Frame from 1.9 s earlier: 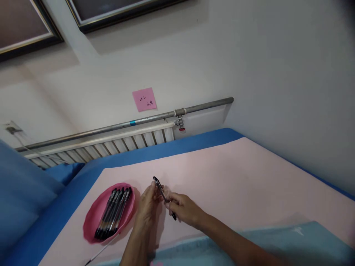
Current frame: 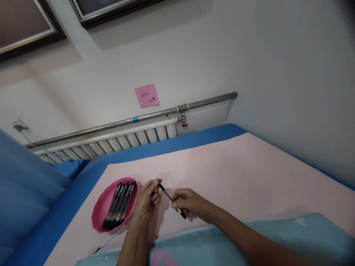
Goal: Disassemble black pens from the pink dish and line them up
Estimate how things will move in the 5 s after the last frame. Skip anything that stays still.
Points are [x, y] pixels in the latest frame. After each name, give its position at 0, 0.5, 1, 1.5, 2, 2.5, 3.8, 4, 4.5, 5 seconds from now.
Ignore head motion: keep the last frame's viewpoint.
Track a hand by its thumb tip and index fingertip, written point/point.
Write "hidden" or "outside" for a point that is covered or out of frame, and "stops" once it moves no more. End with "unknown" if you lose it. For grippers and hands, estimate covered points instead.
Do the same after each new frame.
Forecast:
black pen barrel (first): [172, 200] [171, 199] [171, 199] [180, 207] [180, 206] [181, 205] [174, 196] [174, 198] [181, 197] [149, 213]
black and clear pen cap (first): [153, 194] [152, 193] [151, 193] hidden hidden hidden [155, 195] [144, 193] hidden hidden
thin ink refill (first): hidden hidden hidden hidden hidden hidden hidden [156, 185] [159, 210] [168, 214]
left hand: [158, 180]/[160, 180] [156, 179]/[158, 179] [156, 179]/[158, 180] [166, 184]/[169, 183] [166, 183]/[168, 183] [164, 182]/[166, 184] [161, 182]/[160, 181] [146, 179]/[145, 178] [152, 186]/[148, 190] [163, 189]/[159, 195]
right hand: [173, 205]/[175, 203] [172, 203]/[175, 204] [173, 202]/[174, 204] [172, 194]/[171, 198] [171, 193]/[171, 198] [172, 196]/[173, 197] [174, 197]/[172, 197] [175, 199]/[172, 200] [179, 195]/[177, 193] [167, 201]/[167, 205]

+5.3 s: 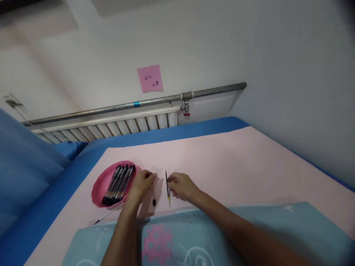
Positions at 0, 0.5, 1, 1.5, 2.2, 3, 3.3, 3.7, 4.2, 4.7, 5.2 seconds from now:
black and clear pen cap (first): hidden hidden hidden [145, 183] [152, 181] [160, 178] [161, 178] [154, 179] stops
thin ink refill (first): [168, 189] [151, 195] stops
left hand: [157, 173]/[155, 179] [150, 183]/[149, 185] [151, 182]/[150, 186] [153, 174]/[154, 170] [157, 176]/[158, 171] [160, 172]/[162, 170] [142, 181]/[144, 182] [146, 183]/[145, 185] [146, 186]/[146, 188] stops
right hand: [170, 185]/[166, 185] [164, 196]/[159, 194] [160, 204]/[155, 199] [166, 180]/[162, 180] [165, 183]/[162, 184] [160, 182]/[157, 181] [161, 181]/[161, 179] [155, 177]/[155, 178] [155, 180]/[151, 179] [154, 184]/[149, 183] [154, 179]/[153, 175]

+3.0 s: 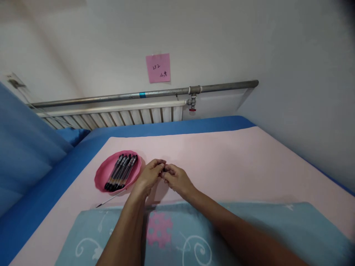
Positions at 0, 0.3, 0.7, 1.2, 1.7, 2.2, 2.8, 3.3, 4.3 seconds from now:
black and clear pen cap (first): [164, 169] [164, 170] [157, 170] [154, 171] [154, 171] [156, 171] [155, 172] stops
left hand: [164, 163]/[166, 162] [146, 170]/[147, 172] [149, 173]/[147, 175] [149, 176]/[149, 178] [149, 175]/[149, 178] [149, 174]/[149, 178] [150, 174]/[149, 177] [150, 173]/[149, 176] [126, 163]/[125, 162]
right hand: [163, 173]/[160, 171] [164, 172]/[164, 170] [158, 168]/[158, 170] [158, 171]/[153, 170] [157, 174]/[152, 173] [157, 170]/[156, 166] [157, 172]/[154, 169] [159, 170]/[156, 169] [159, 171]/[156, 172]

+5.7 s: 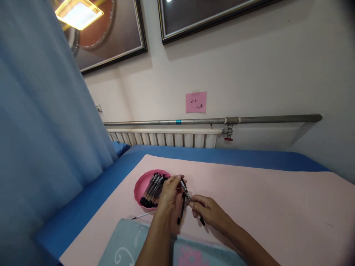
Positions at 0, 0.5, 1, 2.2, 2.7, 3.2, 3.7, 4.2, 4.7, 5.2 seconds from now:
black pen barrel (second): [193, 204] [194, 205] [197, 204] [196, 196] [198, 197] [207, 204] [205, 202] [209, 202] [208, 207] [225, 213]
black and clear pen cap (second): [184, 186] [166, 186] [178, 195] [175, 190] [178, 190] [186, 192] [174, 184] [187, 194] [182, 192] [162, 183]
thin ink refill (second): hidden hidden hidden hidden hidden hidden hidden hidden [195, 190] [181, 186]
left hand: [182, 175]/[184, 176] [170, 174]/[169, 176] [188, 179]/[191, 179] [183, 176]/[184, 175] [185, 178]/[187, 176] [194, 181]/[195, 181] [179, 173]/[179, 175] [196, 183]/[195, 182] [190, 179]/[190, 179] [165, 171]/[164, 173]
right hand: [190, 202]/[193, 211] [191, 203]/[191, 210] [196, 199]/[192, 207] [196, 197]/[196, 199] [199, 189]/[195, 195] [199, 191]/[197, 193] [199, 193]/[199, 195] [202, 187]/[200, 192] [201, 192]/[199, 199] [215, 201]/[212, 203]

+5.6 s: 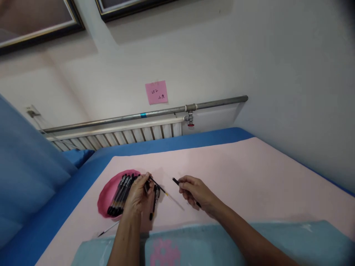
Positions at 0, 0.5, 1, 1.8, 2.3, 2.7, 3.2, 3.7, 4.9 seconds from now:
black pen barrel (second): [187, 193] [182, 192] [171, 200] [183, 194] [180, 197] [188, 191] [187, 195] [170, 192] [165, 199]
black and clear pen cap (second): [146, 187] [145, 190] [138, 190] [153, 194] [146, 193] [140, 192] [141, 195] [142, 186] [142, 185]
thin ink refill (second): [165, 192] [163, 203] [154, 200] [172, 202] [176, 203] [183, 193] [181, 196] [167, 202] [167, 202]
left hand: [151, 173]/[149, 175] [154, 177]/[153, 180] [144, 177]/[142, 182] [160, 181]/[160, 184] [162, 181]/[161, 183] [147, 184]/[147, 179] [149, 184]/[147, 182] stops
right hand: [180, 184]/[179, 186] [178, 187]/[176, 188] [170, 189]/[167, 187] [178, 182]/[177, 186] [170, 195]/[169, 191] [179, 185]/[180, 185] [176, 190]/[178, 189] [164, 195]/[165, 191] [162, 187]/[162, 186]

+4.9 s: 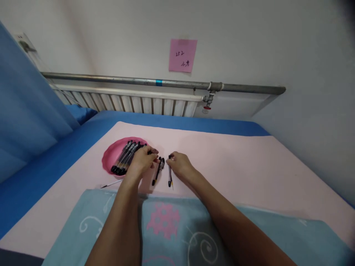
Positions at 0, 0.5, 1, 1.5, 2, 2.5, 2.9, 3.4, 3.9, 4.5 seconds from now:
left hand: [157, 155]/[157, 153] [155, 155]/[157, 154] [156, 156]/[157, 154] [155, 157]/[157, 155] [157, 157]/[158, 155] [157, 156]/[158, 155] [158, 157]/[158, 156] [157, 157]/[159, 156] [157, 157]/[158, 156] [158, 164]/[157, 166]
right hand: [169, 160]/[168, 159] [167, 158]/[168, 155] [174, 167]/[172, 166] [172, 172]/[167, 171] [171, 172]/[167, 172] [169, 193]/[166, 176] [170, 187]/[167, 175] [169, 156]/[165, 157] [167, 158]/[164, 159] [167, 159]/[164, 160]

